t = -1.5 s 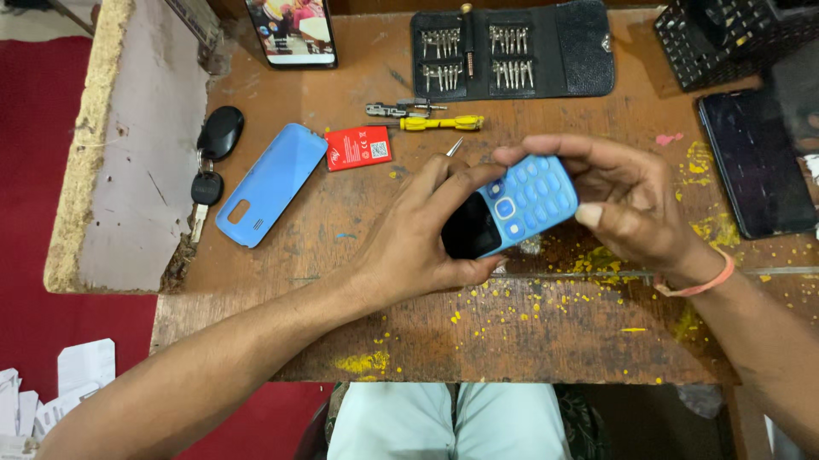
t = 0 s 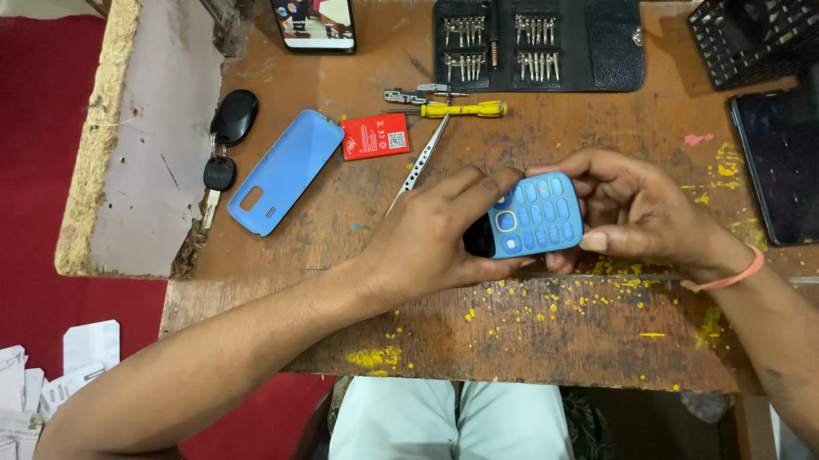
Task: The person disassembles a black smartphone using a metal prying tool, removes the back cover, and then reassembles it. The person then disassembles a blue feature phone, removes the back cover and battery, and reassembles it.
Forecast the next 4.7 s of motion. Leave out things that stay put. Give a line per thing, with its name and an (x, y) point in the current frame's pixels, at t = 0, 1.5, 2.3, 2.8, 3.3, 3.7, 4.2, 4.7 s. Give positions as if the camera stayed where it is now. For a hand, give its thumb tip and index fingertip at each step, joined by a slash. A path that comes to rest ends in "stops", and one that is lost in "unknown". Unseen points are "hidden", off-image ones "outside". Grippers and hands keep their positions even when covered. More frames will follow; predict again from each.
blue feature phone: (512, 220) (518, 232) (526, 242) (512, 255) (515, 259) (517, 211) (515, 222) (516, 230)
left hand: (516, 270)/(517, 173) (500, 265)/(529, 189) (489, 225)/(513, 194) (487, 213)/(502, 197) (478, 210)/(525, 168) (479, 219)/(496, 123) (514, 238)/(515, 131) (512, 241)/(521, 144)
right hand: (589, 235)/(543, 185) (589, 216)/(560, 206) (612, 256)/(575, 250) (570, 284)/(560, 270) (564, 280)/(548, 261) (563, 244)/(545, 207) (547, 240)/(529, 168) (556, 218)/(538, 174)

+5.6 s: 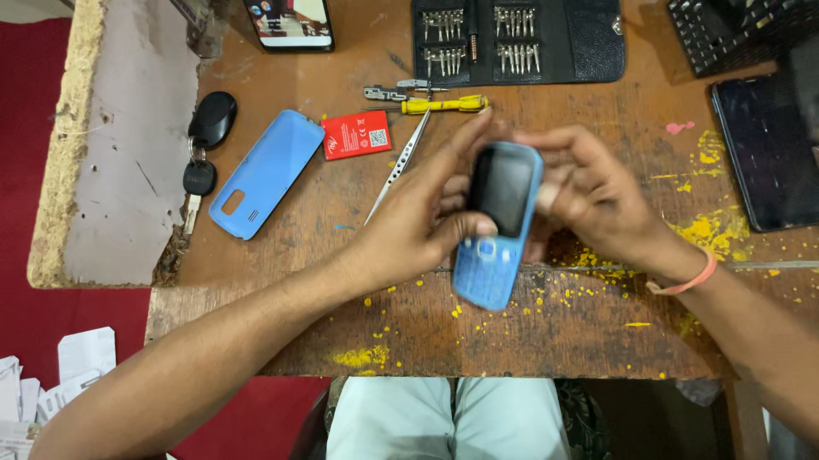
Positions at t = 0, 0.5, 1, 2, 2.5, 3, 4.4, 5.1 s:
blue feature phone: (496, 227) (491, 222) (485, 220) (483, 252) (475, 246) (469, 247) (466, 236) (486, 195)
left hand: (492, 231)/(491, 114) (483, 212)/(472, 117) (479, 199)/(483, 146) (492, 222)/(499, 196) (485, 218)/(479, 185) (483, 219)/(478, 191) unknown
right hand: (546, 189)/(527, 147) (555, 172)/(536, 153) (553, 184)/(528, 157) (562, 229)/(517, 190) (556, 207)/(518, 190) (546, 206)/(512, 191) (538, 256)/(492, 193) (552, 186)/(508, 152)

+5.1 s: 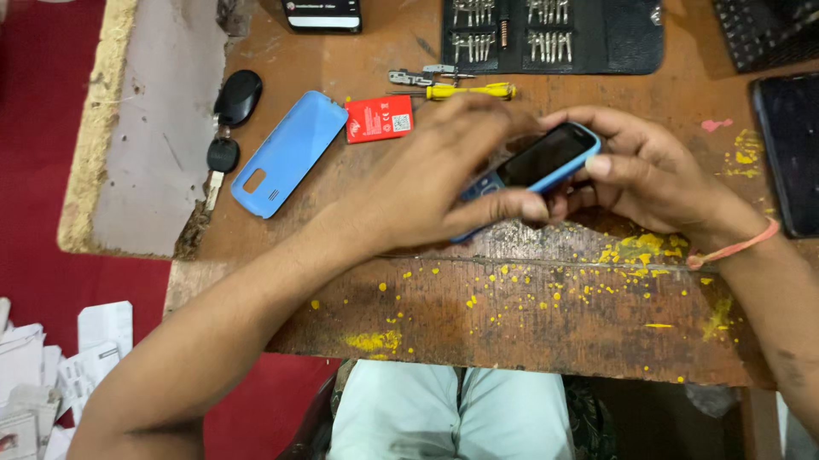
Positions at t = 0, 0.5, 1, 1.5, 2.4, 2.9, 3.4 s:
blue feature phone: (518, 176) (529, 192) (541, 221) (547, 227) (545, 218) stops
left hand: (532, 214)/(529, 129) (530, 242)/(541, 139) (571, 255)/(540, 161) (575, 264)/(546, 166) (549, 248)/(543, 162) (559, 249)/(544, 166) (561, 251)/(541, 168)
right hand: (590, 170)/(543, 133) (570, 212)/(538, 134) (580, 234)/(538, 147) (588, 235)/(539, 154) (579, 226)/(539, 146) (579, 223)/(540, 137) (585, 194)/(540, 139)

